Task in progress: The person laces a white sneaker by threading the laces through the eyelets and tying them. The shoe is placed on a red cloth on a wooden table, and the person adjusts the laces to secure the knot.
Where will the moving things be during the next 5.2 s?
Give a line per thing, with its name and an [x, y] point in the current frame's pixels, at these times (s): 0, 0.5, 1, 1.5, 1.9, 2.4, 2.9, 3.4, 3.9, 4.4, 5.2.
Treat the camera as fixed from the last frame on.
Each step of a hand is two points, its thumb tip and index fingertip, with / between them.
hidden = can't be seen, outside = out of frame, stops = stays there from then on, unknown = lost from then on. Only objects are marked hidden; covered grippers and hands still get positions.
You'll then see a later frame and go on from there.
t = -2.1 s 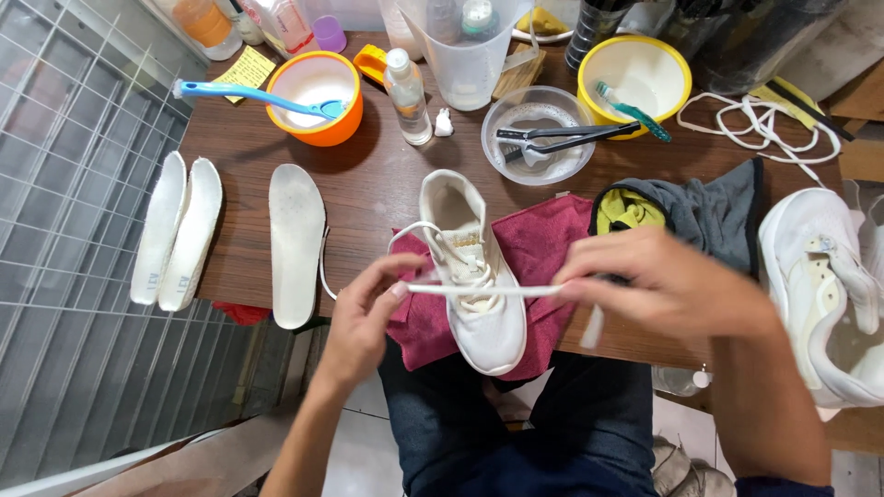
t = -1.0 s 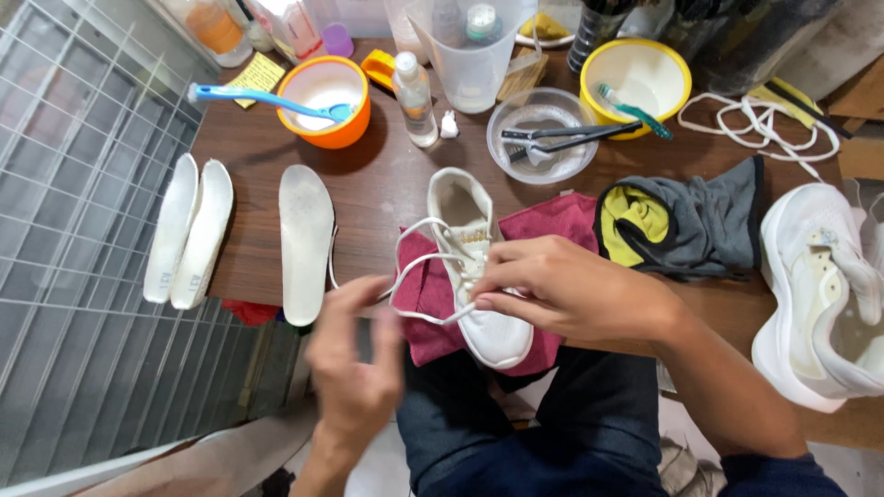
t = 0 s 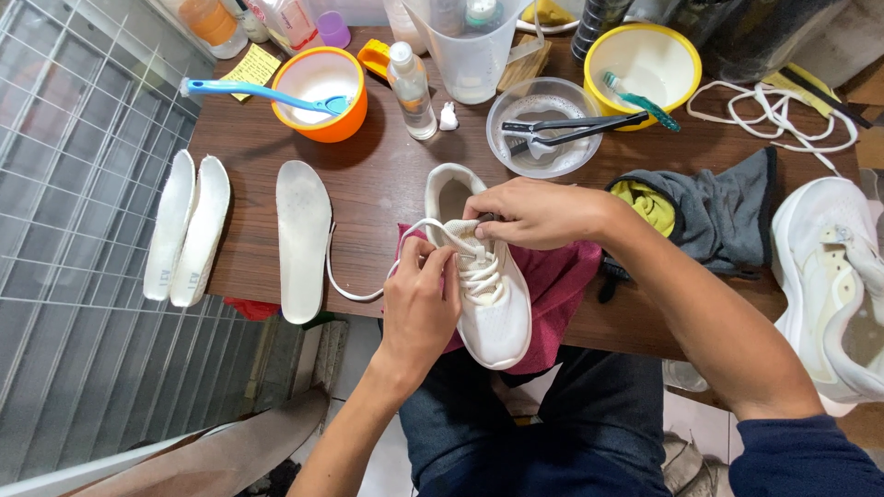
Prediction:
white shoelace: [467, 262] [472, 261] [471, 256] [471, 260] [469, 262] [475, 257] [485, 256] [475, 265] [478, 258] [481, 260] [476, 265]
left hand: [451, 257]/[452, 255] [459, 259]/[464, 257] [466, 255]/[470, 251] [464, 260]/[467, 259] [434, 241]/[431, 198] [417, 242]/[418, 241] [430, 244]/[429, 234] [440, 257]/[433, 270] [414, 251]/[419, 268] [466, 235]/[467, 229] [450, 231]/[455, 226]
right hand: [475, 233]/[479, 233] [475, 231]/[477, 235] [468, 230]/[465, 222] [483, 263]/[477, 262] [491, 246]/[488, 251] [819, 137]/[806, 143] outside [497, 252]/[494, 248] [523, 239]/[524, 244] [516, 233]/[501, 236] [498, 239]/[504, 240]

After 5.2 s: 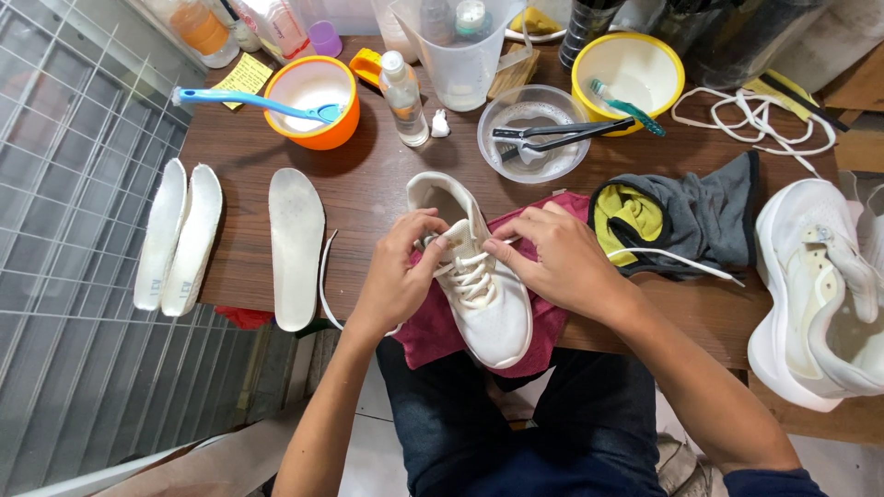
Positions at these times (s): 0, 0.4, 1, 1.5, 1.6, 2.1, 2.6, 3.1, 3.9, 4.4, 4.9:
white shoelace: [470, 272] [476, 274] [475, 275] [488, 276] [498, 282] [475, 274] [506, 273] [500, 302] [494, 270] [482, 272] [486, 269]
left hand: [443, 238]/[448, 233] [457, 241]/[460, 232] [446, 277]/[441, 282] [479, 292]/[473, 260] [498, 301]/[494, 262] [532, 297]/[548, 270] [501, 275]/[510, 268] [489, 307]/[494, 305] [477, 220]/[466, 235] [463, 222]/[467, 223] [471, 259]/[480, 256]
right hand: [491, 245]/[497, 246] [495, 251]/[502, 254] [499, 252]/[499, 248] [552, 271]/[545, 265] [548, 278]/[539, 274] [608, 273]/[586, 258] [687, 268]/[669, 248] [868, 193]/[856, 184] [544, 232]/[537, 226] [497, 247]/[494, 244] [494, 252]/[494, 250]

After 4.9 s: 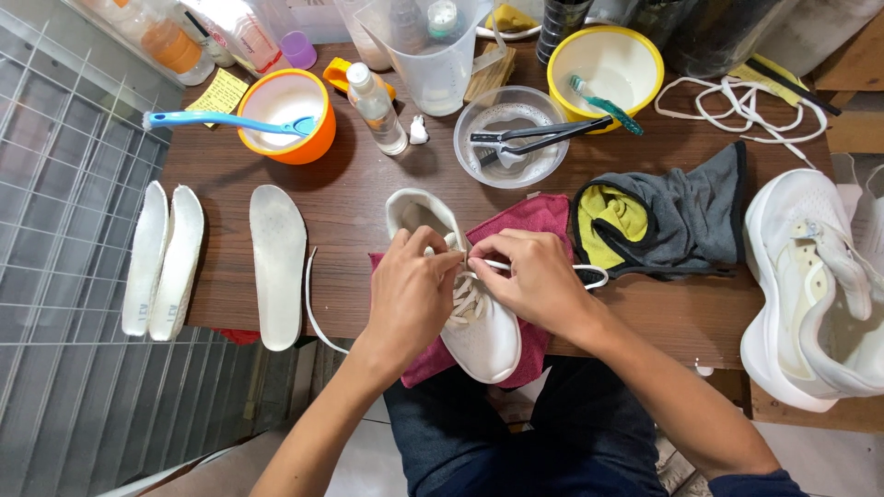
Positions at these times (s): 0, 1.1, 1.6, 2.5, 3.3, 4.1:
white sneaker: [461, 287] [455, 287] [454, 289] [451, 282] [441, 296] [442, 295]
white shoelace: [467, 280] [452, 281] [452, 281] [444, 271] [437, 294] [444, 290]
left hand: [452, 270]/[461, 266] [364, 254]/[350, 218] [406, 260]/[409, 233] [339, 272]/[343, 279] [404, 297]/[386, 263] [427, 302]/[416, 297]
right hand: [474, 263]/[473, 260] [481, 290]/[478, 268] [485, 268]/[478, 259] [474, 269]/[473, 263] [474, 265]/[447, 247] [473, 254]/[448, 260]

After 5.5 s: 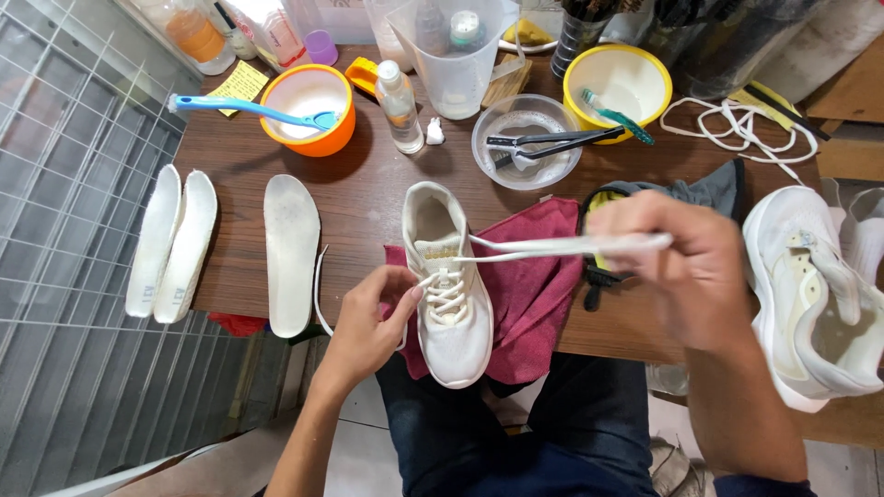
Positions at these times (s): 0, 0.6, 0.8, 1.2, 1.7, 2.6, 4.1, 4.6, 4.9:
white shoelace: [456, 271] [442, 286] [427, 308] [414, 290] [386, 269] [433, 274] [435, 297] [440, 294] [439, 278]
left hand: [415, 290]/[417, 289] [344, 313]/[354, 333] [383, 321]/[384, 338] [269, 320]/[274, 304] [425, 310]/[429, 291] [340, 339]/[354, 346] [405, 284]/[413, 281] [405, 279]/[396, 245] [394, 261]/[411, 259]
right hand: [618, 239]/[614, 262] [555, 316]/[547, 259] [433, 315]/[405, 287] [427, 302]/[421, 303] [391, 273]/[377, 275] [502, 168]/[492, 164] [435, 273]/[422, 268] [426, 273]/[422, 268] [494, 201]/[497, 206]

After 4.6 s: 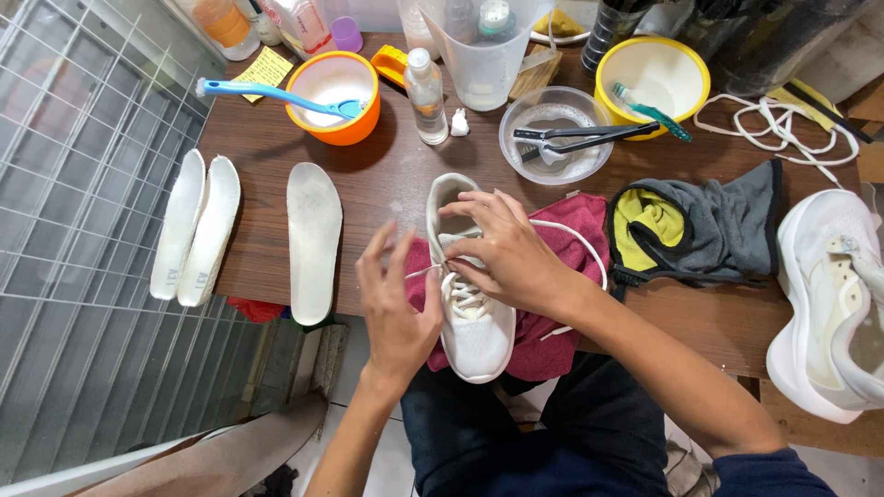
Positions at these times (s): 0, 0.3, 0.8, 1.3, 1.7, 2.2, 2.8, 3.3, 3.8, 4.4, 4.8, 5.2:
white sneaker: [470, 280] [470, 279] [475, 279] [472, 279] [467, 284] [463, 287] [463, 288] [467, 294] [470, 297] stops
white shoelace: [464, 287] [466, 271] [482, 256] [480, 254] [467, 277] [460, 285] [459, 284] [463, 289] [466, 293] [463, 293] [464, 302] [471, 297]
left hand: [431, 271]/[424, 236] [420, 252]/[437, 251] [456, 271]/[454, 254] [448, 268]/[455, 261] [447, 282]/[452, 264] [437, 275]/[439, 256] [425, 283]/[430, 271] [426, 278]/[440, 281] [441, 287]/[438, 262] [428, 283]/[427, 269] [439, 297]/[438, 308] [445, 280]/[429, 285]
right hand: [450, 266]/[447, 261] [526, 195]/[529, 199] [849, 123]/[848, 122] [664, 174]/[652, 172] [476, 258]/[470, 243] [474, 262]/[472, 257] [474, 260]/[471, 258] [473, 259]/[471, 256] [473, 270]/[466, 264] [471, 272]/[469, 268] [471, 275]/[470, 271] [485, 289]/[488, 298]

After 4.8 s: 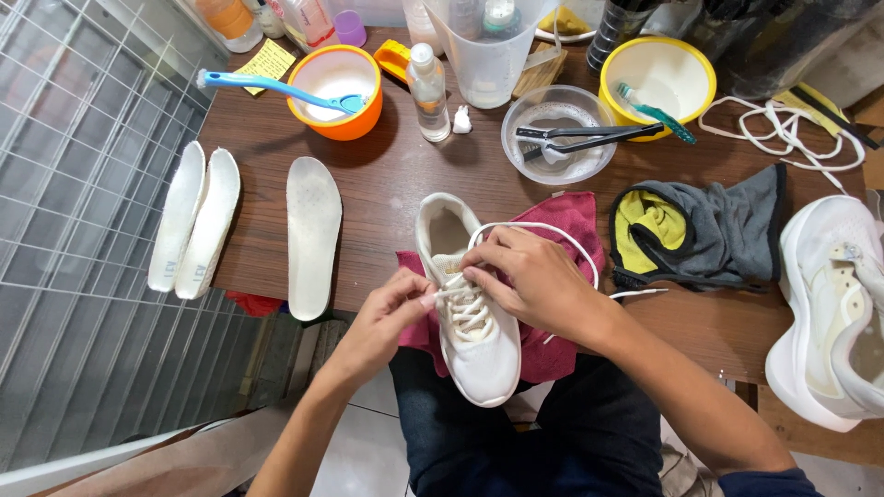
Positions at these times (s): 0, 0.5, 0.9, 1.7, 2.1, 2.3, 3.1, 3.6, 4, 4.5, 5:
white sneaker: [467, 301] [470, 298] [471, 297] [481, 288] [482, 290] [479, 290] [493, 291] [489, 292] [489, 292] [489, 292] [498, 290]
white shoelace: [463, 300] [469, 295] [471, 286] [481, 277] [481, 279] [481, 276] [506, 269] [499, 273] [491, 275] [502, 283] [502, 277]
left hand: [437, 295]/[436, 305] [444, 277]/[428, 282] [440, 277]/[442, 247] [442, 275]/[444, 258] [445, 267]/[441, 270] [443, 266]/[439, 274] [476, 242]/[467, 235] [292, 272]/[288, 258] [230, 322]/[224, 310] [334, 304]/[306, 275] [482, 243]/[473, 232]
right hand: [470, 273]/[469, 269] [483, 287]/[486, 296] [496, 279]/[487, 280] [504, 269]/[498, 274] [497, 261]/[491, 263] [530, 243]/[520, 246] [614, 245]/[601, 217] [679, 199]/[696, 170] [841, 155]/outside outside [813, 186]/[813, 184]

